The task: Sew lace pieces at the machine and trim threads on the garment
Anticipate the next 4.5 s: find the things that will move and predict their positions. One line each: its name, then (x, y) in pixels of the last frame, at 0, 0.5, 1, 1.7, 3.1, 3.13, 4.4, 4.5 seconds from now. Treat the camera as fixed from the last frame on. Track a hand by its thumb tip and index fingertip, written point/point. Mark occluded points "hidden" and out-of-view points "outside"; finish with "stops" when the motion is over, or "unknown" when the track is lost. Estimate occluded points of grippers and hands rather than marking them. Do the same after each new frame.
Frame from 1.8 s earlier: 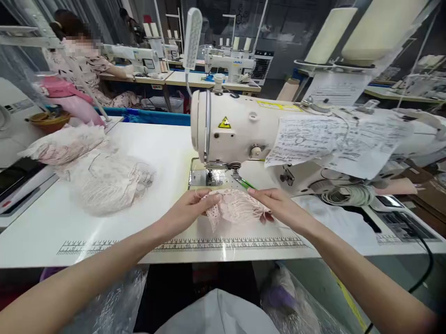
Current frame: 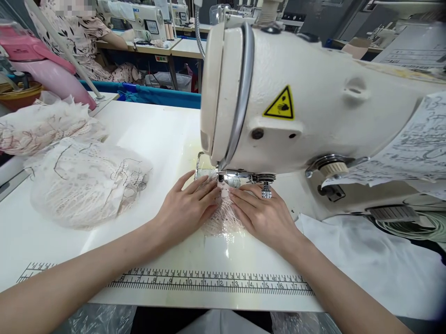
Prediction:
pink lace piece: (224, 211) (224, 209) (225, 200) (223, 194) (222, 185) (223, 185) (222, 182) (221, 182)
left hand: (218, 201)/(224, 189) (219, 202)/(224, 190) (219, 199)/(224, 188) (222, 209)/(225, 199) (220, 199)/(220, 181) (220, 199)/(220, 181) unknown
right hand: (235, 203)/(228, 196) (234, 203)/(230, 194) (238, 198)/(233, 188) (234, 202)/(230, 191) (245, 193)/(235, 178) (245, 192)/(236, 178) (241, 201)/(233, 188) (241, 201)/(231, 188)

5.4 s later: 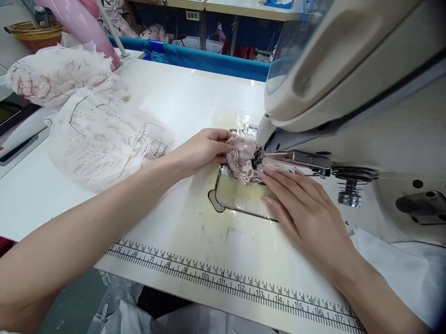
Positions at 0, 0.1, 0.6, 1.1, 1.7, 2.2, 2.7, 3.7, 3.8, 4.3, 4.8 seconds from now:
pink lace piece: (247, 159) (247, 158) (247, 159) (247, 159) (247, 159) (247, 160) (247, 159) (247, 159) (247, 159) (246, 158) (261, 167)
left hand: (234, 148)/(242, 149) (233, 148)/(243, 147) (233, 149)/(242, 147) (231, 149)/(242, 146) (231, 150)/(241, 146) (231, 150)/(241, 146) (232, 150)/(242, 145) (231, 150)/(242, 145) (231, 150)/(242, 144) (231, 149)/(241, 144) (247, 153)/(248, 154)
right hand: (270, 197)/(259, 174) (271, 197)/(259, 174) (271, 197)/(262, 182) (270, 198)/(263, 182) (269, 198)/(263, 182) (270, 198)/(263, 182) (271, 198)/(262, 183) (270, 198)/(263, 182) (270, 198)/(262, 182) (271, 198)/(262, 181) (275, 198)/(266, 185)

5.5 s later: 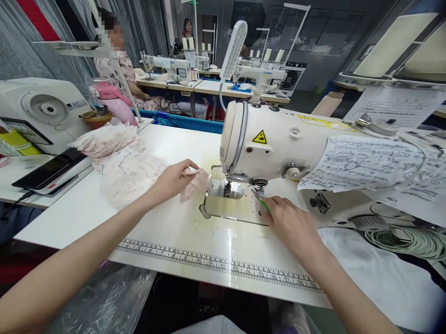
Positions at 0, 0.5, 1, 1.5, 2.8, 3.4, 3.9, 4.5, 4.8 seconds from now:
pink lace piece: (196, 183) (195, 186) (199, 187) (200, 189) (194, 320) (190, 315) (192, 310) (201, 270) (205, 252)
green thread snips: (263, 204) (240, 204) (222, 192) (218, 194) (273, 231) stops
left hand: (196, 172)/(196, 171) (191, 185)/(200, 176) (189, 188)/(194, 188) (186, 192)/(194, 190) (206, 330)/(202, 312) (203, 323)/(197, 315) (197, 283)/(197, 304) (204, 245)/(192, 263) (207, 224)/(194, 236)
right hand: (270, 210)/(267, 210) (258, 215)/(241, 195) (242, 208)/(224, 187) (233, 207)/(218, 189) (208, 279)/(215, 283) (211, 275)/(217, 284) (213, 267)/(220, 287) (221, 241)/(225, 252) (224, 226)/(224, 235)

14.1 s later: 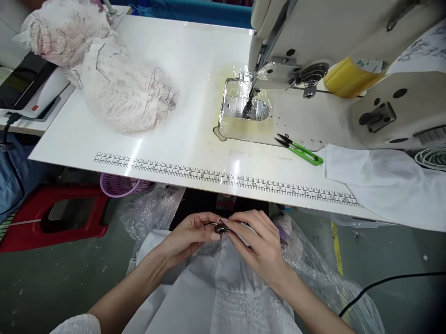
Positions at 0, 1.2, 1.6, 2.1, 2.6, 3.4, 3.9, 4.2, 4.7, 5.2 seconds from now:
metal bobbin case: (220, 227) (224, 225) (224, 225) (224, 222) (225, 223) (225, 225) (224, 229) (225, 235) (227, 243) (221, 243)
left hand: (221, 236)/(223, 222) (219, 226)/(225, 223) (219, 226)/(225, 222) (218, 226)/(225, 221) (219, 224)/(226, 220) (221, 228)/(226, 224) (223, 230)/(228, 227) (225, 237)/(229, 232) (229, 248)/(229, 246) (225, 250)/(227, 243)
right hand: (232, 229)/(222, 222) (231, 226)/(232, 218) (229, 225)/(231, 214) (230, 225)/(233, 210) (231, 226)/(235, 210) (230, 232)/(225, 217) (234, 232)/(230, 236) (242, 235)/(241, 241) (247, 242)/(245, 248) (256, 247)/(252, 251)

